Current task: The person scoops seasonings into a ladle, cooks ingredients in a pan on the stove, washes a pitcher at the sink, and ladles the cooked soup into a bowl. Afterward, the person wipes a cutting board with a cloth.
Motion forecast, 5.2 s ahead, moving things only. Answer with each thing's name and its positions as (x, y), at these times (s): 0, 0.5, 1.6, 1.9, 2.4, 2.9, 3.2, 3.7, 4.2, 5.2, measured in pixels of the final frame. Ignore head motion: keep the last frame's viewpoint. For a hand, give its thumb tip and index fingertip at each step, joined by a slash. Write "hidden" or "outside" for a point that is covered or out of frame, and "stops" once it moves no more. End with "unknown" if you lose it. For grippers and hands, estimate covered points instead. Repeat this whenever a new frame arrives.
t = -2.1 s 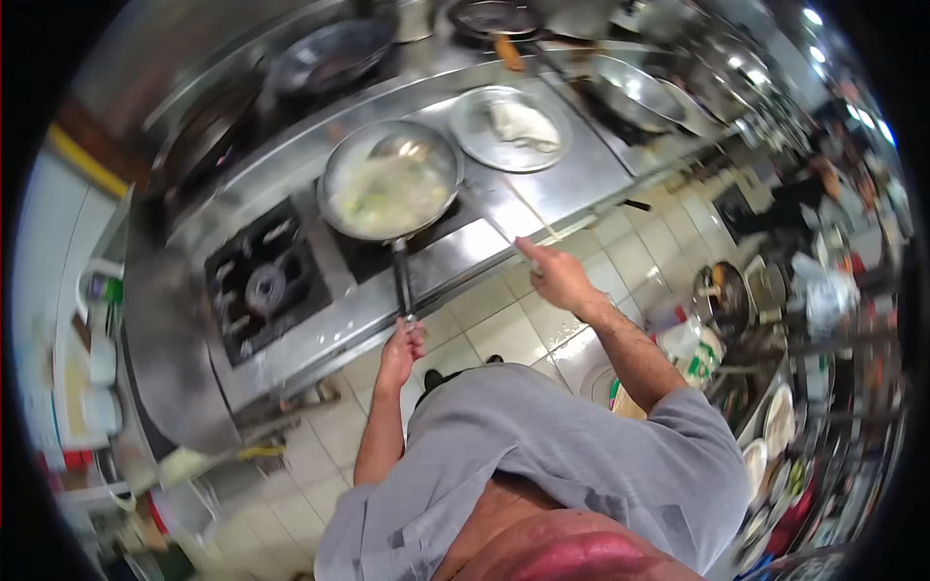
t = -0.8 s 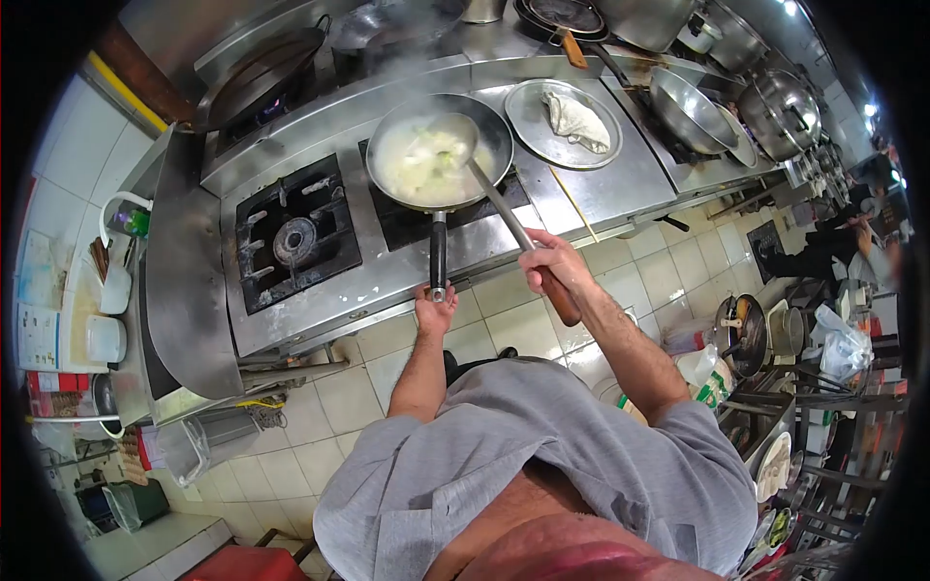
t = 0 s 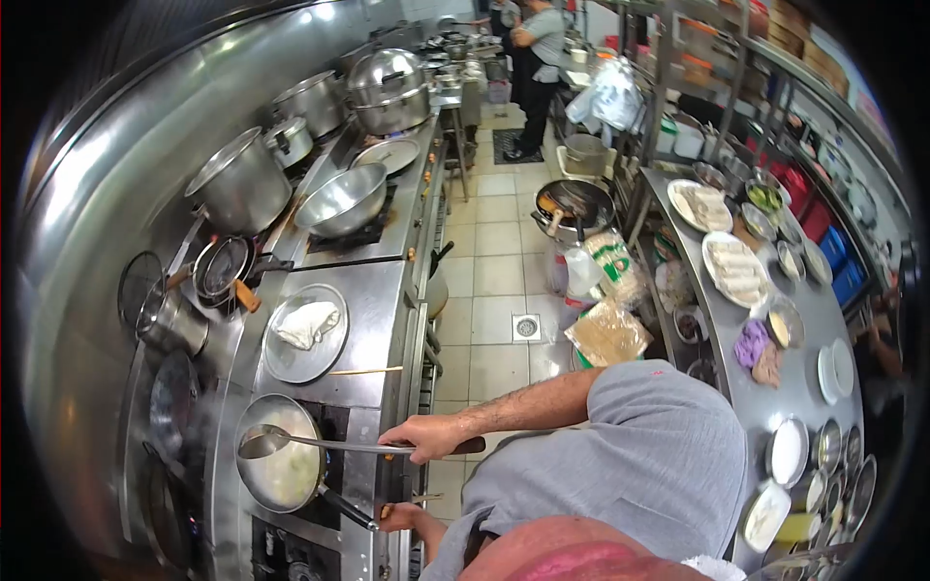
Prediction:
frying pan with black handle: (280, 455) (280, 455) (279, 456) (294, 454) (380, 436) (497, 388) (562, 374) (629, 330) (721, 275) (845, 307)
steel ladle with wooden handle: (346, 446) (314, 488) (408, 461) (397, 460) (445, 428) (624, 452) (668, 457) (705, 410) (788, 339) (874, 339)
left hand: (385, 497)/(384, 504) (379, 514)/(389, 506) (346, 492)/(347, 501) (365, 519)/(361, 524) (445, 537)/(437, 535) (548, 498)/(540, 498) (598, 478)/(591, 476) (641, 440)/(633, 439) (707, 370)/(702, 362) (823, 346)/(819, 342)
right hand: (419, 458)/(383, 443) (367, 525)/(339, 498) (478, 534)/(465, 506) (467, 537)/(460, 500) (538, 455)/(511, 438) (661, 490)/(648, 473) (697, 492)/(686, 480) (723, 439)/(711, 436) (798, 371)/(788, 372) (876, 353)/(876, 355)

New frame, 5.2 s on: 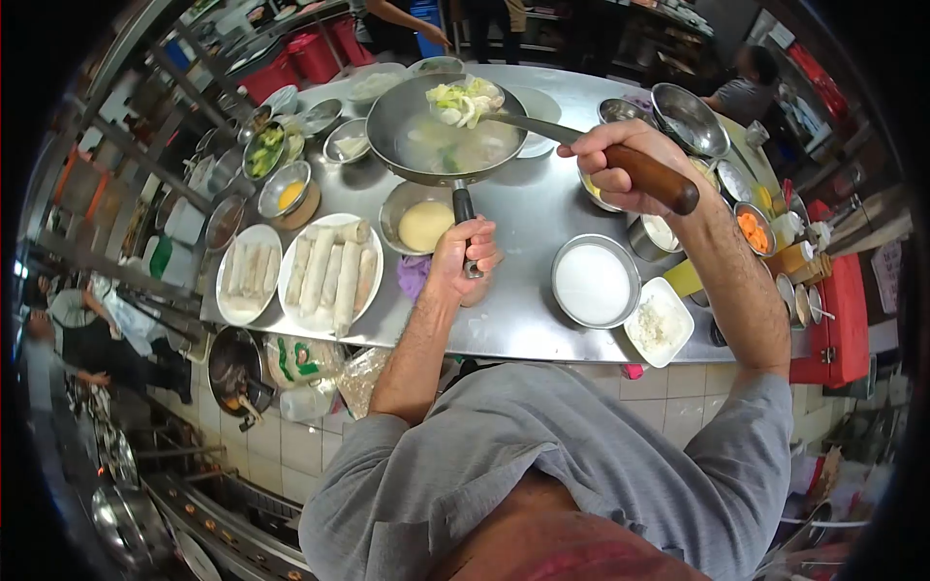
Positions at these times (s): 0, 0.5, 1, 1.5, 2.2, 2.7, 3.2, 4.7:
frying pan with black handle: (445, 129) (438, 98) (431, 91) (461, 67) (478, 54) (479, 52) stops
steel ladle with wooden handle: (552, 132) (571, 82) (567, 126) (578, 124) (553, 89) (560, 109) (575, 113) (594, 113)
left hand: (485, 222)/(475, 228) (470, 180)/(460, 184) (464, 169)/(455, 174) (484, 144)/(477, 148) (494, 134)/(488, 136) (493, 133)/(488, 135) (497, 129)/(484, 129) (494, 128)/(484, 127)
right hand: (584, 143)/(589, 150) (593, 88)/(598, 94) (581, 147)/(590, 153) (604, 186)/(603, 171) (595, 137)/(584, 115) (623, 168)/(604, 136) (644, 168)/(619, 140) (653, 166)/(631, 138)

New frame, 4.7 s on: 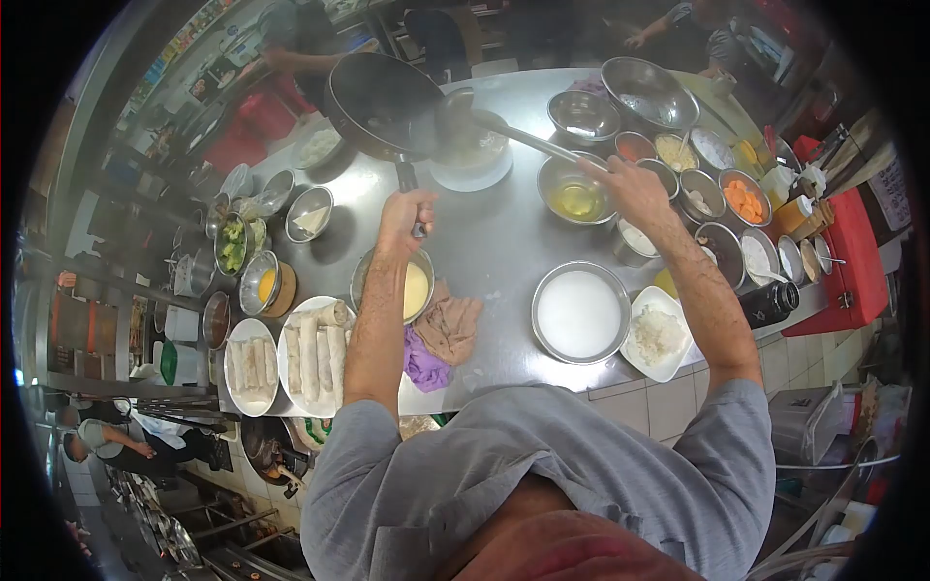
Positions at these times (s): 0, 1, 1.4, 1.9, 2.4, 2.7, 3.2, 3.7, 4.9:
frying pan with black handle: (387, 107) (384, 106) (377, 108) (352, 136) (321, 304) (335, 471) outside outside hidden
steel ladle with wooden handle: (535, 142) (534, 139) (558, 126) (504, 147) (478, 336) (470, 484) outside outside hidden
left hand: (432, 194)/(421, 196) (431, 196)/(419, 199) (426, 193)/(415, 197) (400, 235)/(392, 242) (431, 404)/(430, 406) (450, 507)/(455, 513) outside outside outside
right hand: (613, 185)/(582, 161) (620, 180)/(583, 157) (656, 200)/(623, 165) (573, 268)/(560, 203) (551, 393)/(507, 345) (529, 505)/(488, 479) outside outside (527, 483)/(528, 481)

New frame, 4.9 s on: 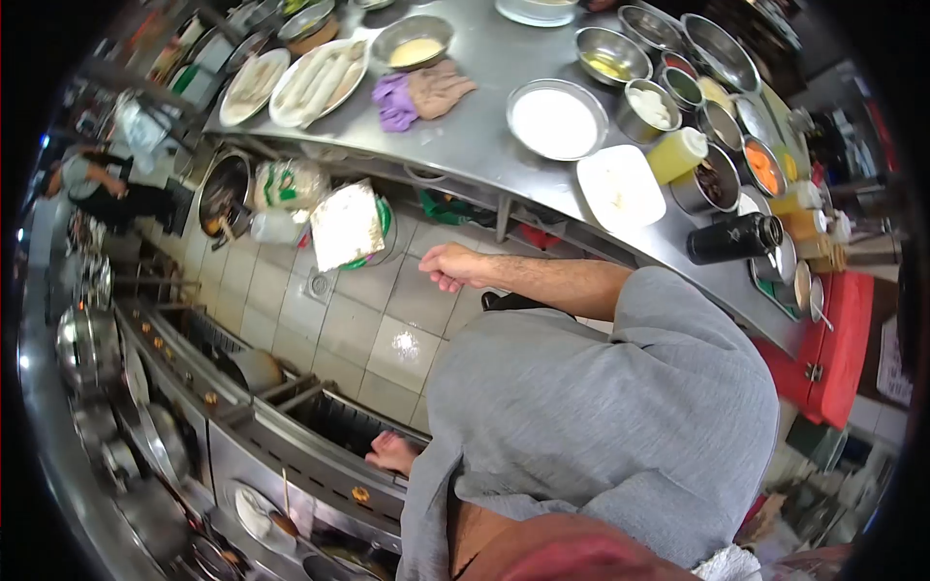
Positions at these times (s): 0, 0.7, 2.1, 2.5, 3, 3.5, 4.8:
bunch of purple and brown cloths: (417, 94) (417, 94) (323, 199) (338, 204) (356, 249) (333, 227) (445, 100)
left hand: (367, 452)/(378, 436) (339, 281)/(343, 284) (300, 329)/(299, 330) (323, 265)/(310, 262) (330, 265)/(318, 257) (345, 271)/(331, 266) (341, 257)/(341, 252)
right hand: (422, 264)/(425, 266) (485, 250)/(485, 251) (305, 194)/(302, 182) (332, 206)/(326, 195) (358, 248)/(350, 246) (326, 232)/(322, 226) (381, 141)/(386, 111)

